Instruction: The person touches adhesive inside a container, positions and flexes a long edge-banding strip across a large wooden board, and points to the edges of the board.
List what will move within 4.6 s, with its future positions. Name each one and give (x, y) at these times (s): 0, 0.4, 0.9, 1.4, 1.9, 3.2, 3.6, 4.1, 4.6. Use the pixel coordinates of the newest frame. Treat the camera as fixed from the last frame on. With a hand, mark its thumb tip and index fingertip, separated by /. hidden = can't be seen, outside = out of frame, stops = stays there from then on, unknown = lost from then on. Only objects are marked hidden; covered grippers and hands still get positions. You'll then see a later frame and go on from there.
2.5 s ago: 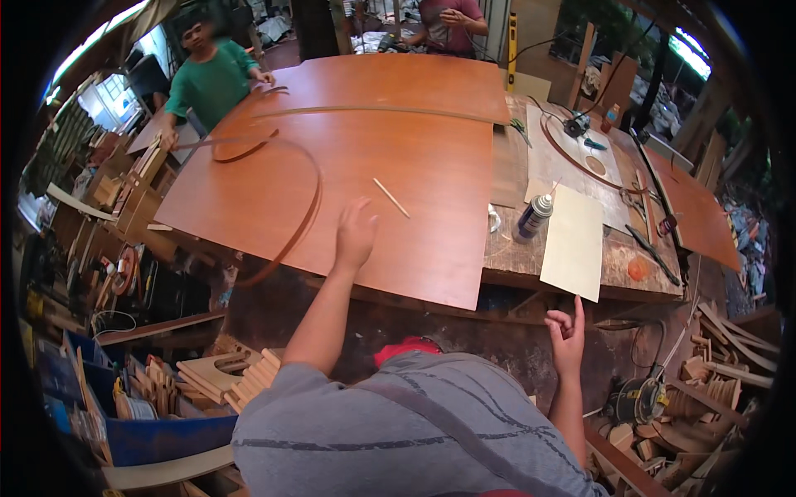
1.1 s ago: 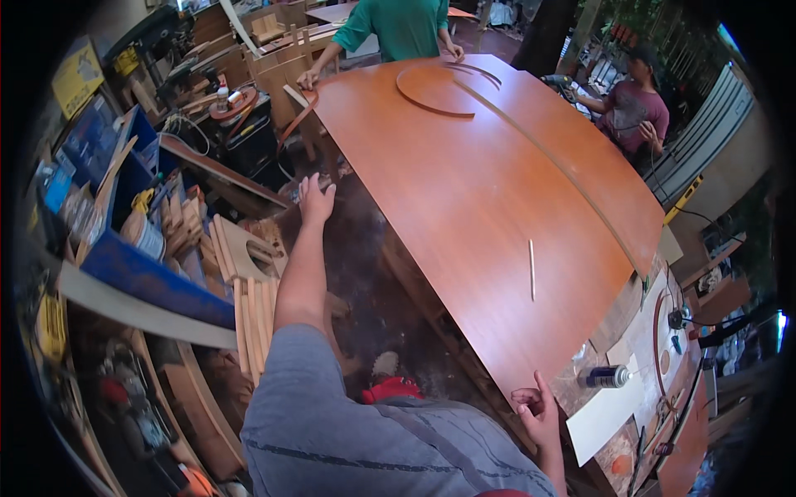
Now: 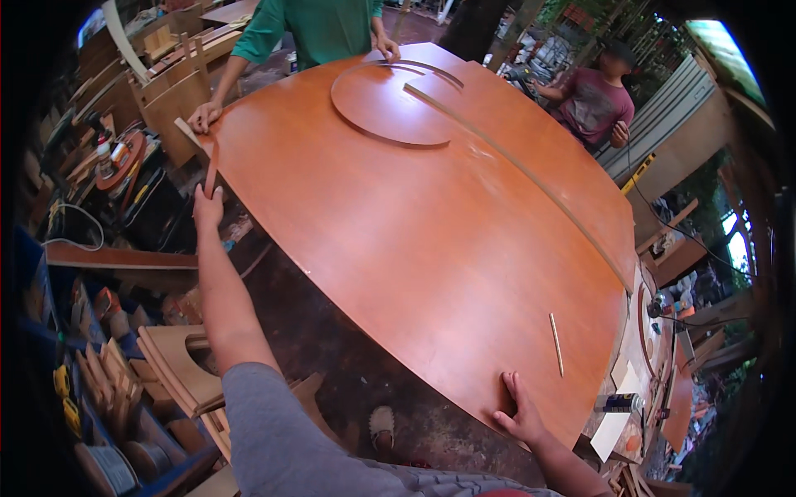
long brown edge-banding strip: (209, 186) (221, 195) (261, 249) (298, 286) (473, 448) (430, 380) (444, 394) (496, 358) (470, 273)
left hand: (225, 184)/(208, 181) (222, 191)/(223, 202) (265, 223)/(271, 221) (330, 292)/(332, 295) (490, 455)/(497, 452) (490, 457)/(487, 455) (471, 463)/(466, 461) (494, 440)/(490, 431) (569, 370)/(565, 363)
right hand: (496, 411)/(520, 370) (467, 399)/(474, 347) (437, 365)/(443, 312) (429, 355)/(440, 309) (505, 482)/(514, 435) (547, 445)/(569, 417) (544, 444)/(558, 416) (550, 444)/(565, 419) (587, 426)/(611, 398)

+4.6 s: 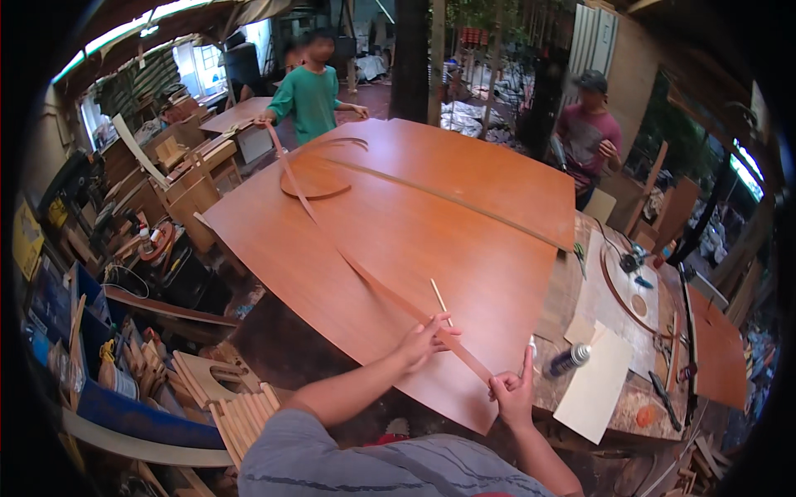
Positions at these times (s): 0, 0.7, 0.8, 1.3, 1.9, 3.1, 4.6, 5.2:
long brown edge-banding strip: (348, 261) (316, 223) (313, 232) (313, 238) (361, 191) (298, 235) (334, 198) (340, 227)
left hand: (439, 316)/(449, 317) (379, 286)/(392, 289) (378, 301)/(391, 302) (390, 316)/(405, 315) (357, 310)/(364, 318) (327, 291)/(320, 286) (386, 271)/(386, 274) (383, 240)/(387, 241)
right hand: (493, 377)/(528, 348) (433, 183)/(442, 162) (424, 171)/(434, 151) (448, 218)/(456, 198) (494, 322)/(505, 309) (491, 323)/(502, 310) (439, 316)/(462, 287) (446, 250)/(460, 226)

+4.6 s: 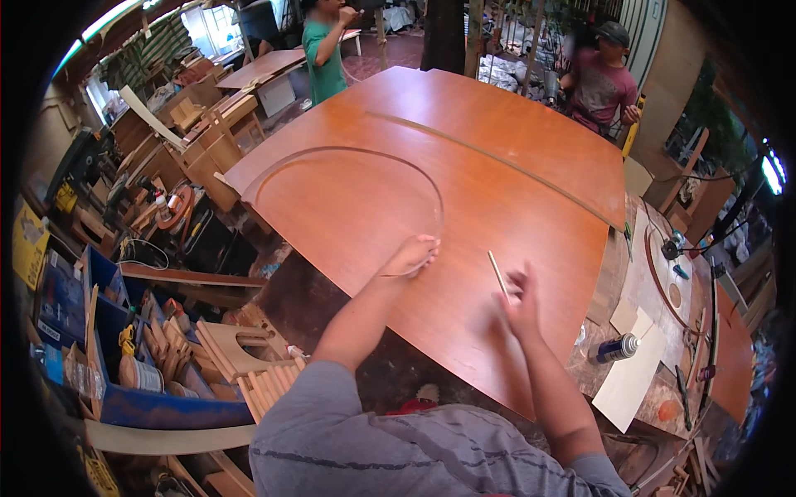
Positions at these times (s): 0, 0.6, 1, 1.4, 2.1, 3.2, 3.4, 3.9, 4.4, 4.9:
long brown edge-banding strip: (379, 154) (386, 188) (414, 222) (419, 226) (411, 219) (454, 225) stops
small orange adhesive container: (668, 410) (668, 410) (668, 410) (668, 410) (668, 410) (668, 410) (668, 410) (668, 409) (681, 408) (706, 409)
left hand: (439, 239)/(439, 242) (432, 201)/(436, 203) (316, 166)/(321, 167) (321, 153)/(324, 156) (386, 227)/(372, 212) (637, 422)/(652, 403) (646, 422)/(656, 395) (653, 417)/(663, 394) (669, 415)/(680, 394) (693, 415)/(707, 395)
right hand: (498, 295)/(524, 264) (516, 226)/(532, 199) (612, 242)/(623, 229) (626, 224)/(628, 220) (565, 229)/(611, 217) (638, 449)/(650, 440) (659, 432)/(671, 419) (652, 424)/(659, 406) (668, 424)/(680, 405) (693, 430)/(705, 409)

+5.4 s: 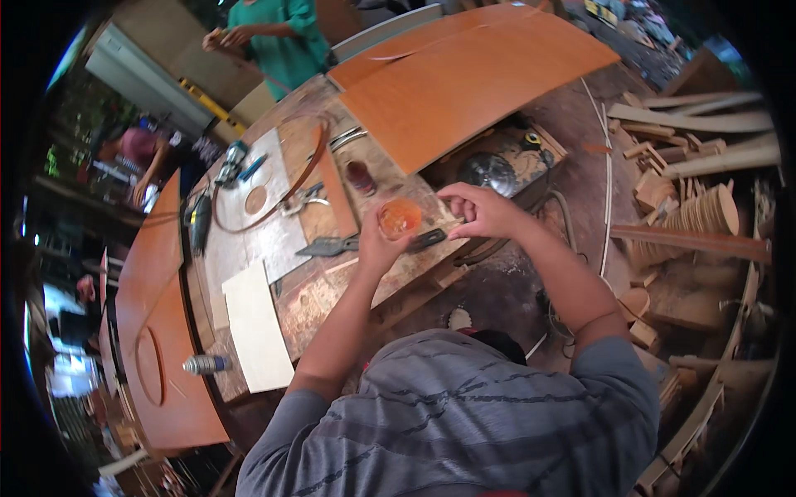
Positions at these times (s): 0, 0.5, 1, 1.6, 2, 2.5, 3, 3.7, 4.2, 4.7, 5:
small orange adhesive container: (400, 219) (413, 235) (373, 286) stops
left hand: (412, 232)/(387, 200) (421, 254)/(397, 220) (380, 300)/(351, 275) stops
right hand: (452, 233)/(440, 194) (493, 155)/(498, 140) (487, 135)/(489, 125) (460, 153)/(474, 136) (475, 140)/(491, 127) (481, 147)/(492, 127) (468, 156)/(478, 132) (477, 147)/(489, 124) stops

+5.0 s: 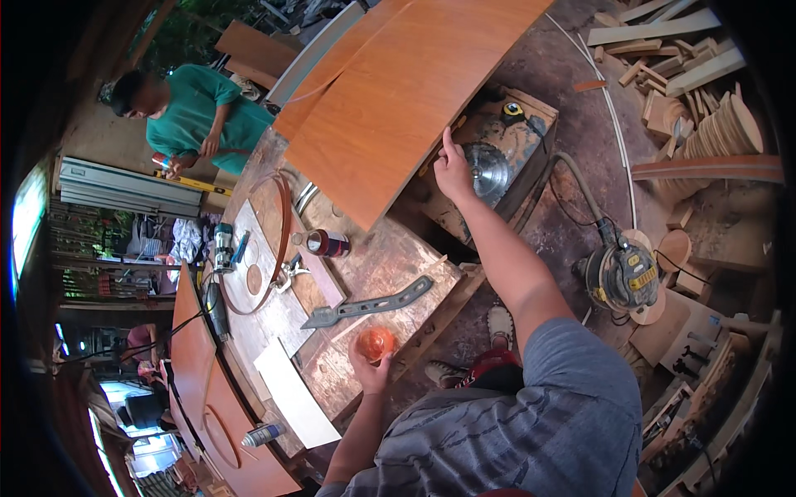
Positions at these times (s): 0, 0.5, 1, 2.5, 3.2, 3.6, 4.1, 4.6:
small orange adhesive container: (376, 343) (376, 343) (376, 344) (376, 343) (341, 317) (327, 314) (332, 292) (307, 305)
right hand: (443, 156)/(447, 125) (438, 157)/(446, 125) (448, 147)/(455, 117) (432, 206)/(421, 183) (369, 329)/(340, 306) (355, 317)/(325, 302) (361, 288)/(326, 279) (332, 300)/(292, 285)

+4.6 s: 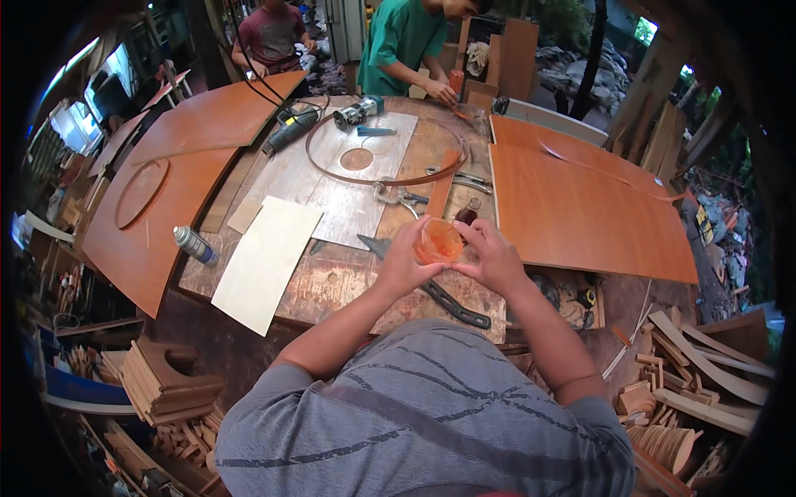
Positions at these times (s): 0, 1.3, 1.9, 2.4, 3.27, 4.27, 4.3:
small orange adhesive container: (439, 242) (406, 277) (398, 291) (399, 289) (398, 289) (409, 292) (411, 292)
left hand: (445, 263)/(429, 214) (406, 297)/(406, 255) (402, 308)/(397, 269) (403, 303)/(400, 268) (401, 304)/(398, 270) (408, 310)/(407, 276) (409, 307)/(406, 274)
right hand: (457, 263)/(459, 222) (541, 284)/(559, 275) (561, 276)/(563, 270) (538, 270)/(556, 269) (541, 263)/(560, 269) (546, 278)/(564, 273) (554, 279)/(571, 280)

